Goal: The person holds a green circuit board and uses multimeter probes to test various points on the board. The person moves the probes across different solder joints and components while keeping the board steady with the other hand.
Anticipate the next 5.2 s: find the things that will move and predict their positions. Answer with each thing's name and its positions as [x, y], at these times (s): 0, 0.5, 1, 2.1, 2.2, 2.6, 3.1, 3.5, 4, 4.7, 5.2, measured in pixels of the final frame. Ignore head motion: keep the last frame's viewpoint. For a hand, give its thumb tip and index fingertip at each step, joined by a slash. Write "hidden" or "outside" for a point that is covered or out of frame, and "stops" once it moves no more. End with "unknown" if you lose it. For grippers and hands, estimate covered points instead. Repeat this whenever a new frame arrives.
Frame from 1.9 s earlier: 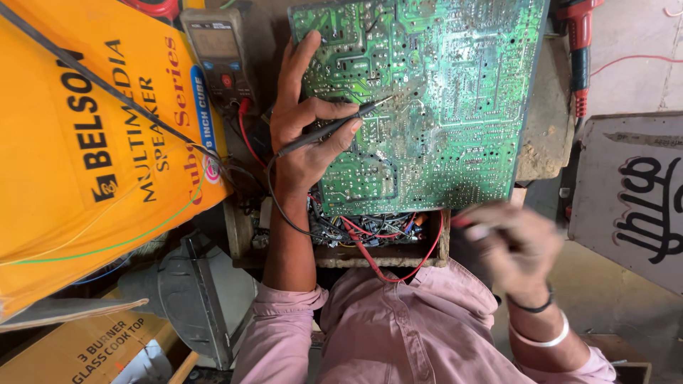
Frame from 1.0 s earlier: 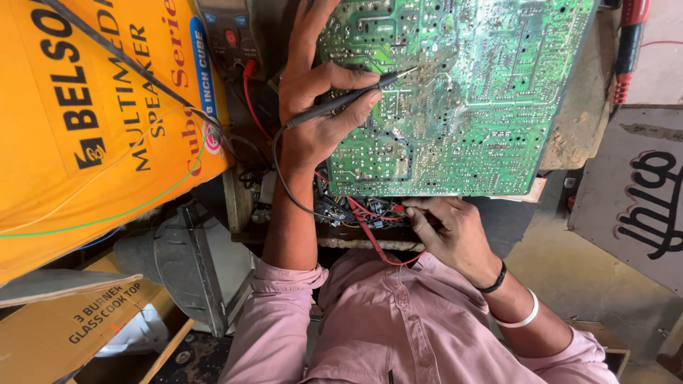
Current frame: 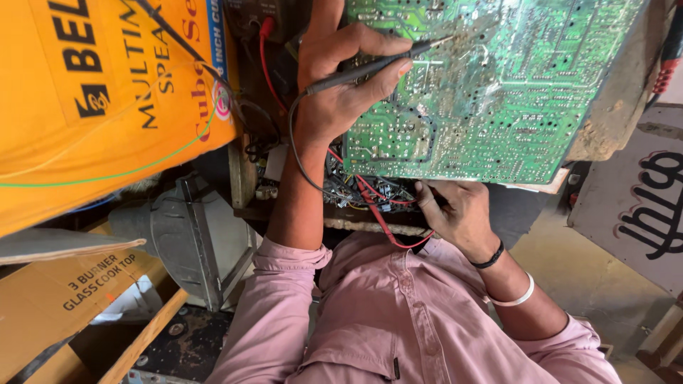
green circuit board: [475, 66] [475, 65] [473, 67] [485, 56] [485, 59] [482, 58] [485, 58] [485, 65] [484, 61] [483, 57] [486, 44]
right hand: [418, 185]/[419, 178] [429, 186]/[430, 183] [422, 186]/[427, 168] [432, 231]/[420, 221] [421, 234]/[413, 223] [400, 239]/[394, 227] [516, 105]/[526, 96] [505, 103]/[509, 102] [507, 105]/[509, 103] [507, 108]/[509, 105] [511, 116]/[516, 101]

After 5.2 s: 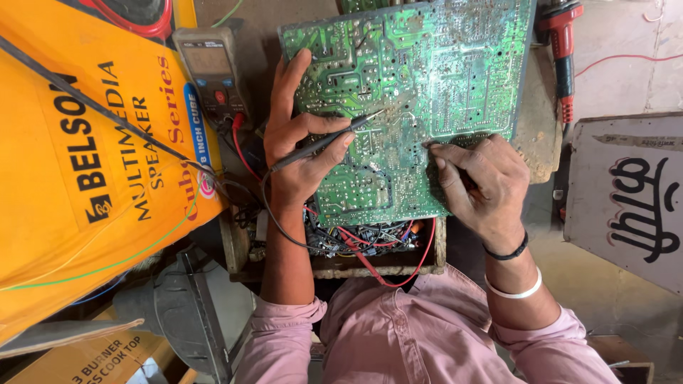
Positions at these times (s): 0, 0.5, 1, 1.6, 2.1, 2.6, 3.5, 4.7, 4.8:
green circuit board: [406, 112] [406, 114] [402, 121] [404, 118] [399, 110] [394, 117] [396, 144] [406, 118] [401, 116]
red multimeter probe: [364, 260] [364, 260] [364, 260] [364, 260] [364, 260] [364, 260] [351, 255] [440, 135] [434, 136]
right hand: [443, 161]/[441, 150] [425, 260]/[410, 233] outside [367, 330]/[361, 316] [384, 176]/[379, 160] [408, 191]/[408, 175] [354, 287]/[338, 246] [449, 162]/[449, 135] [437, 160]/[441, 132]

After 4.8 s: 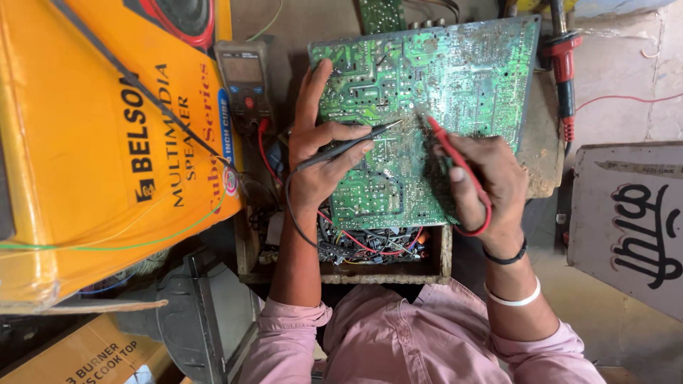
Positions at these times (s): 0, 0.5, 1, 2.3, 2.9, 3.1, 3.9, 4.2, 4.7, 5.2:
red multimeter probe: [448, 147] [434, 148] [434, 146] [434, 151] [433, 151] [433, 152] [442, 155] [431, 184] [425, 176] [417, 173]
right hand: [453, 167]/[457, 142] [437, 164]/[434, 136] [435, 164]/[433, 138] [430, 170]/[429, 142] [428, 171]/[428, 142] [426, 173]/[426, 141] [436, 174]/[436, 145] [431, 192]/[423, 176] [419, 189]/[412, 166] [420, 191]/[410, 167]

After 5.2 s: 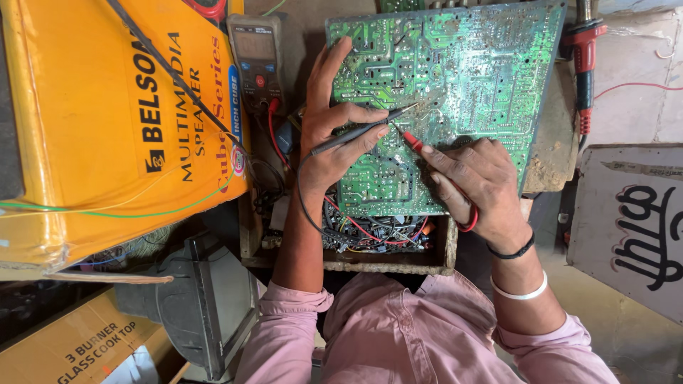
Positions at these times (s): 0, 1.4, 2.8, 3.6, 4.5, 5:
red multimeter probe: [429, 160] [482, 165] [464, 163] [461, 161] [520, 177] [515, 189]
right hand: [433, 177]/[425, 151] [486, 165]/[483, 156] [463, 167]/[464, 154] [459, 167]/[466, 150] [509, 162]/[516, 149] [490, 162]/[489, 152]

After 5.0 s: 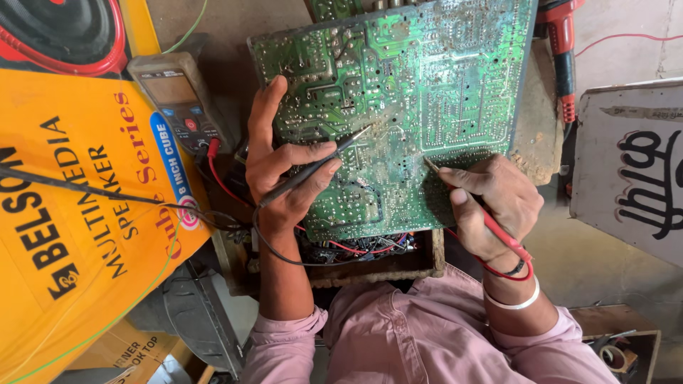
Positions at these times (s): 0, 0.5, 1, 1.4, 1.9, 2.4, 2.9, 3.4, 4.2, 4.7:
green circuit board: [395, 123] [391, 119] [395, 128] [393, 140] [397, 145] [396, 136] [394, 139] [392, 141] [392, 147] [385, 133]
red multimeter probe: [482, 213] [473, 205] [474, 219] [467, 223] [479, 236] [414, 311] [420, 297] [413, 296] stops
left hand: [339, 161]/[329, 150] [336, 160]/[327, 148] [337, 161]/[329, 153] [339, 167]/[328, 155] [336, 169]/[327, 156] [334, 164]/[323, 151] [335, 167]/[323, 151] [334, 167]/[325, 151] [331, 170]/[326, 159] [324, 162]/[316, 149]
right hand: [453, 184]/[451, 172] [446, 182]/[443, 169] [447, 193]/[443, 179] [442, 197]/[440, 184] [456, 206]/[459, 194] [389, 301]/[381, 292] [395, 282]/[390, 274] [392, 282]/[384, 272] [391, 277]/[384, 269] [391, 276]/[385, 268]

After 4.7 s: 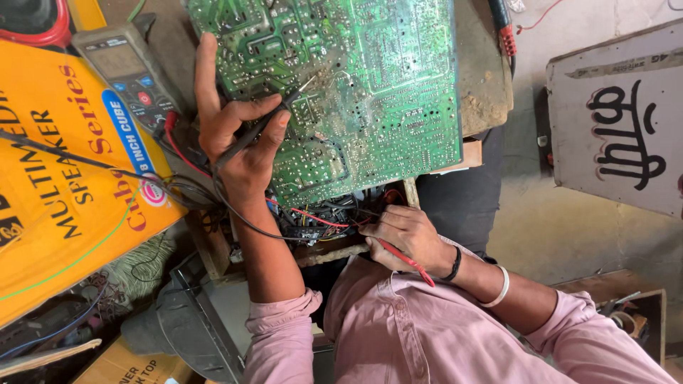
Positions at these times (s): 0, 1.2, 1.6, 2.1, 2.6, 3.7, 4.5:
green circuit board: [336, 80] [344, 79] [348, 79] [345, 77] [346, 78] [344, 79] [359, 112]
red multimeter probe: [397, 253] [523, 178] [482, 180] [476, 170] [479, 175] [471, 174] [404, 226]
left hand: [278, 113]/[273, 106] [287, 115]/[284, 107] [291, 109]/[284, 101] [292, 112]/[285, 100] [288, 119]/[284, 106] [287, 108]/[279, 99] [297, 116]/[282, 105]
right hand: [373, 240]/[364, 231] [529, 170]/[506, 142] [465, 167]/[461, 146] [469, 161]/[460, 141] [468, 163]/[455, 144] [448, 151]/[452, 141] [377, 217]/[373, 209]

